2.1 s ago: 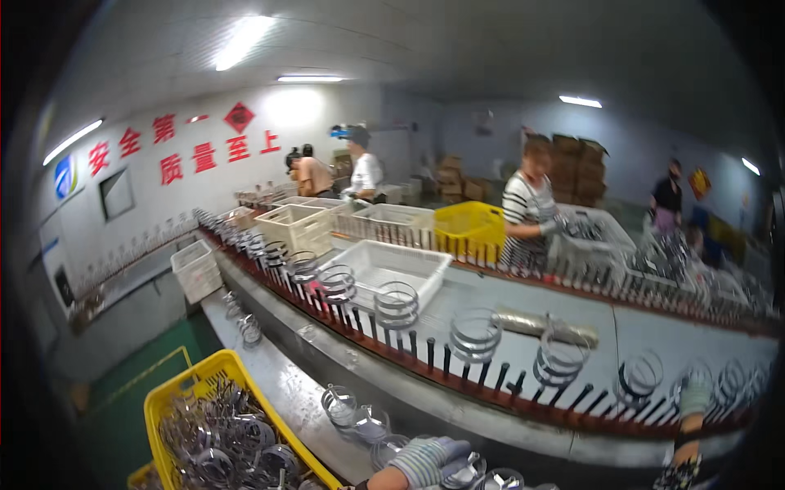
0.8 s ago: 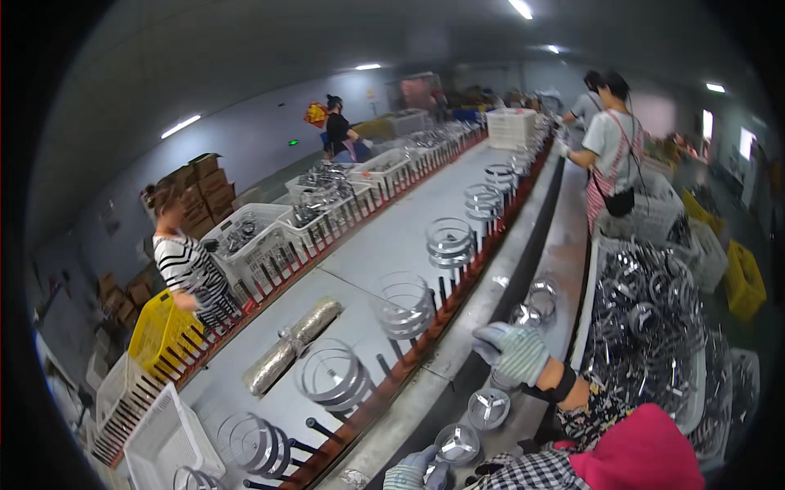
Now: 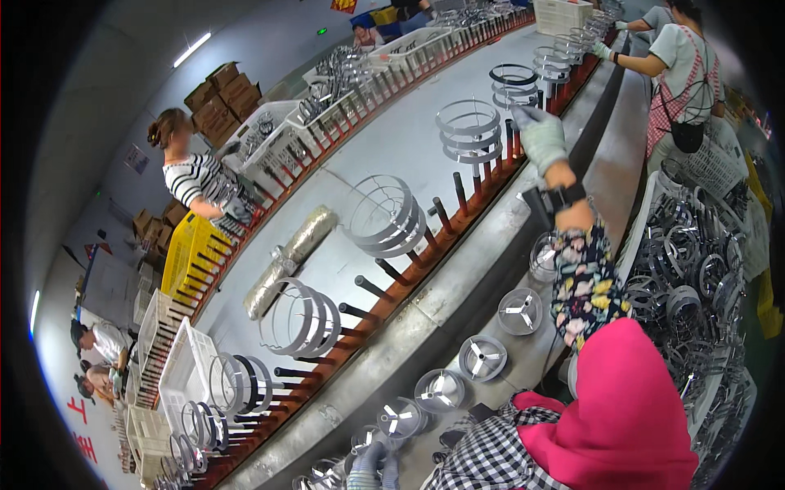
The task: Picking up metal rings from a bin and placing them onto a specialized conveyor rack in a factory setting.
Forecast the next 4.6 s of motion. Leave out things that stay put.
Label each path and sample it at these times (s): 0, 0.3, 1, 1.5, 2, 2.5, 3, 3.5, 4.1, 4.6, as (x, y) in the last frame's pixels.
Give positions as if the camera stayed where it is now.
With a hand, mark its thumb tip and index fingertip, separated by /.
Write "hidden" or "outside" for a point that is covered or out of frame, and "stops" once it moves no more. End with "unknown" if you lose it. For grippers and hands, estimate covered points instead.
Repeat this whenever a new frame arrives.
left hand: (390, 461)/(377, 446) (378, 451)/(365, 435) (378, 480)/(364, 469) (391, 477)/(378, 464) (401, 484)/(388, 472) (408, 482)/(397, 471) (412, 486)/(401, 475) (407, 487)/(400, 478) (397, 481)/(392, 468) (382, 471)/(374, 454)
right hand: (505, 112)/(506, 115) (455, 114)/(470, 120) (342, 215)/(360, 217) (396, 207)/(404, 205) (423, 142)/(414, 124) (412, 169)/(406, 159) (438, 140)/(437, 134) (397, 183)/(394, 179) (383, 238)/(382, 220) (519, 168)/(517, 155)

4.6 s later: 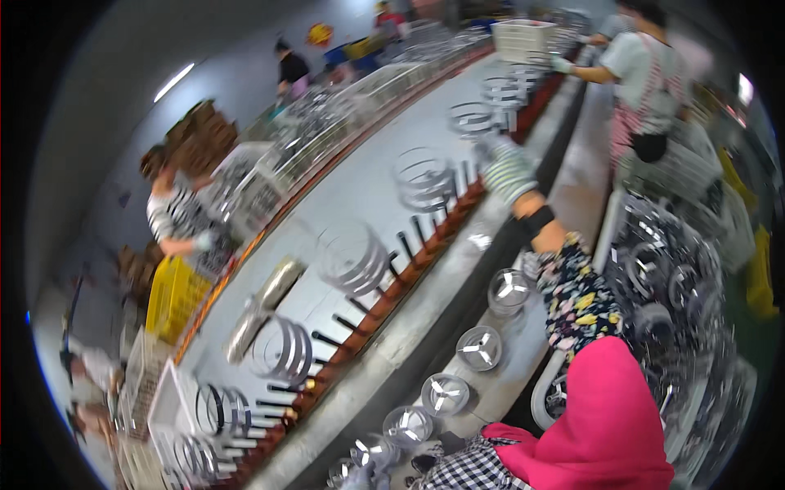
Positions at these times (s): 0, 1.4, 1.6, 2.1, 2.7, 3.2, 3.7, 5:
yellow plastic crate of metal rings: hidden (332, 395) (355, 469) (371, 466) (317, 445) (342, 435) (406, 443) hidden
left hand: (379, 474)/(370, 457) (378, 478)/(357, 457) outside outside outside outside outside (699, 333)/(698, 334)
right hand: (503, 170)/(501, 157) (451, 418)/(458, 408) outside/(469, 485) outside (415, 472)/(424, 467) (418, 469)/(429, 467) outside (725, 328)/(719, 354)

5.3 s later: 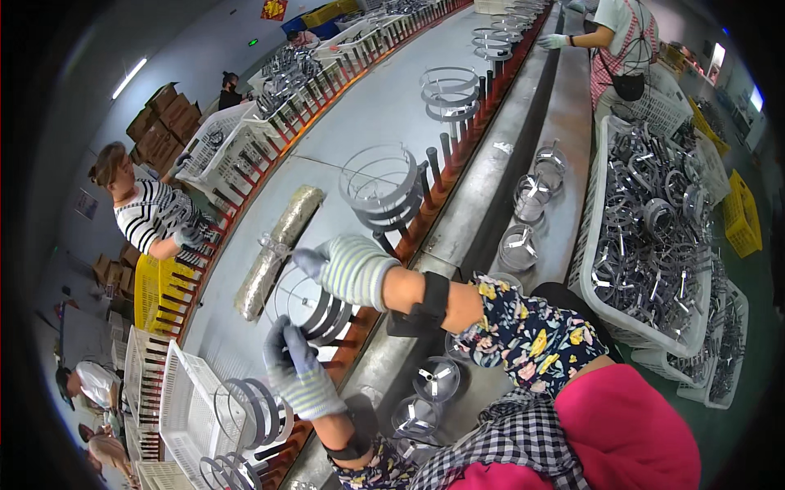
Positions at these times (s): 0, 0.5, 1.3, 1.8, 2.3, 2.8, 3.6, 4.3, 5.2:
three-spoke metal ring holder: (464, 343) (464, 343) (511, 265) (520, 237) (520, 231) (521, 222) hidden hidden hidden
left hand: (289, 327)/(283, 317) (357, 426)/(323, 404) (401, 422)/(382, 405) (409, 425)/(391, 405) (340, 377)/(296, 350) (391, 225)/(367, 215) (309, 242)/(315, 242) (405, 353)/(365, 321) (407, 345)/(373, 320)
right hand: (297, 256)/(328, 273) (515, 167)/(520, 162) (510, 253)/(507, 250) (513, 212)/(514, 193) (389, 215)/(378, 199) (391, 110)/(398, 115) (317, 188)/(341, 184) (353, 145)/(377, 143) (423, 153)/(411, 130)

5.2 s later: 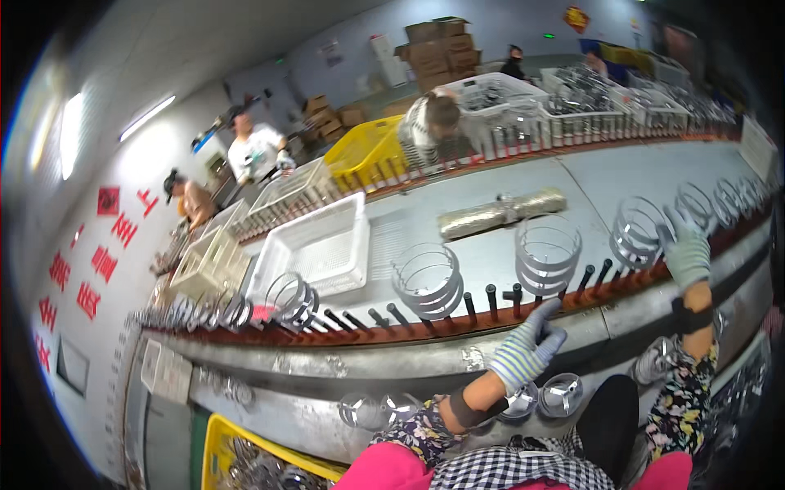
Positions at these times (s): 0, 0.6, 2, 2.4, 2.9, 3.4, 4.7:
left hand: (564, 336)/(558, 303) (525, 345)/(514, 317) (545, 357)/(536, 326) (546, 372)/(536, 339) (539, 385)/(533, 351) (545, 389)/(536, 355) (553, 381)/(550, 349)
right hand: (663, 232)/(666, 211) (616, 240)/(607, 223) (613, 245)/(603, 226) (664, 227)/(658, 202) (636, 249)/(626, 233) (615, 263)/(600, 244) (666, 205)/(670, 218)

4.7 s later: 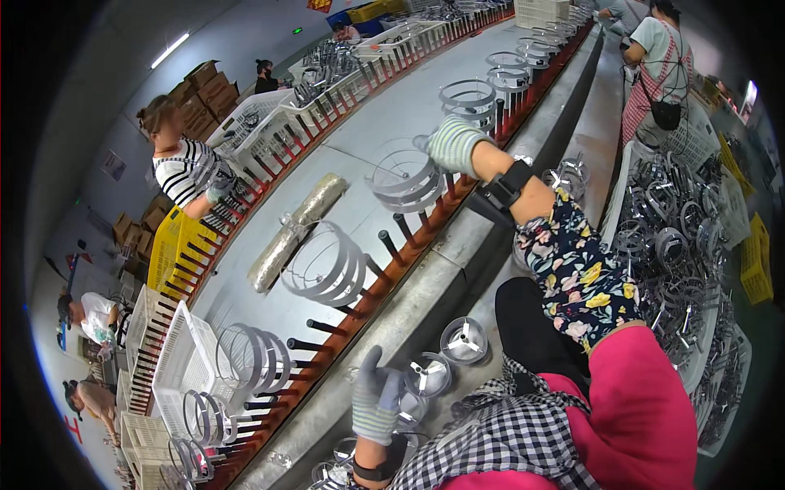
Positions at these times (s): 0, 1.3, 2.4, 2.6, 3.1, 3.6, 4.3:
left hand: (399, 376)/(379, 348) (425, 374)/(409, 351) (436, 373)/(419, 352) (434, 374)/(417, 355) (431, 374)/(415, 356) (438, 378)/(423, 359) (450, 383)/(434, 361)
right hand: (417, 138)/(436, 144) (401, 119)/(419, 127) (428, 118)/(453, 128) (411, 133)/(434, 143) (481, 121)/(470, 102) (446, 149)/(430, 137) (413, 178)/(393, 169)

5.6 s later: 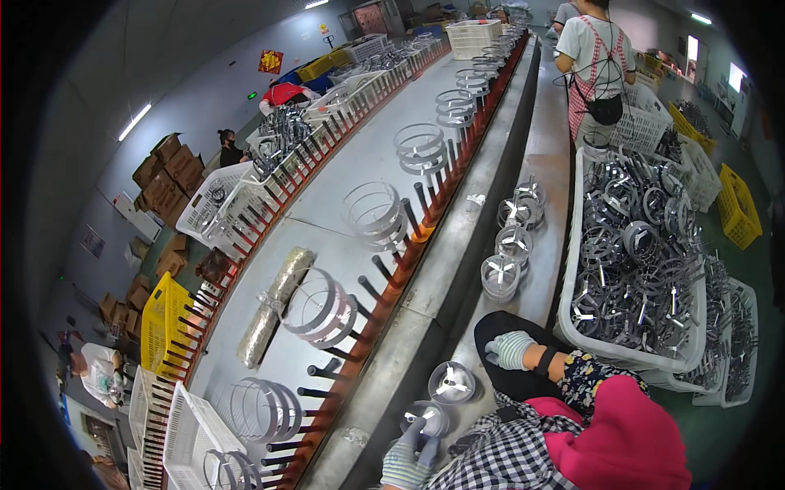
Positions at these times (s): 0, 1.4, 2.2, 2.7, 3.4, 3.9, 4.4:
metal ring holder with stem: hidden hidden hidden hidden outside outside (498, 483)
thin metal ring: hidden hidden hidden hidden (449, 450) (466, 445) (524, 449)
left hand: (434, 442)/(419, 425) (364, 486)/(345, 466) outside outside (497, 489)/outside outside (515, 471)/(511, 468)
right hand: (490, 358)/(492, 353) (486, 346)/(484, 340) (493, 329)/(491, 324) (529, 412)/(528, 408) (512, 436)/(509, 431) (483, 434)/(477, 436) (533, 440)/(521, 436)

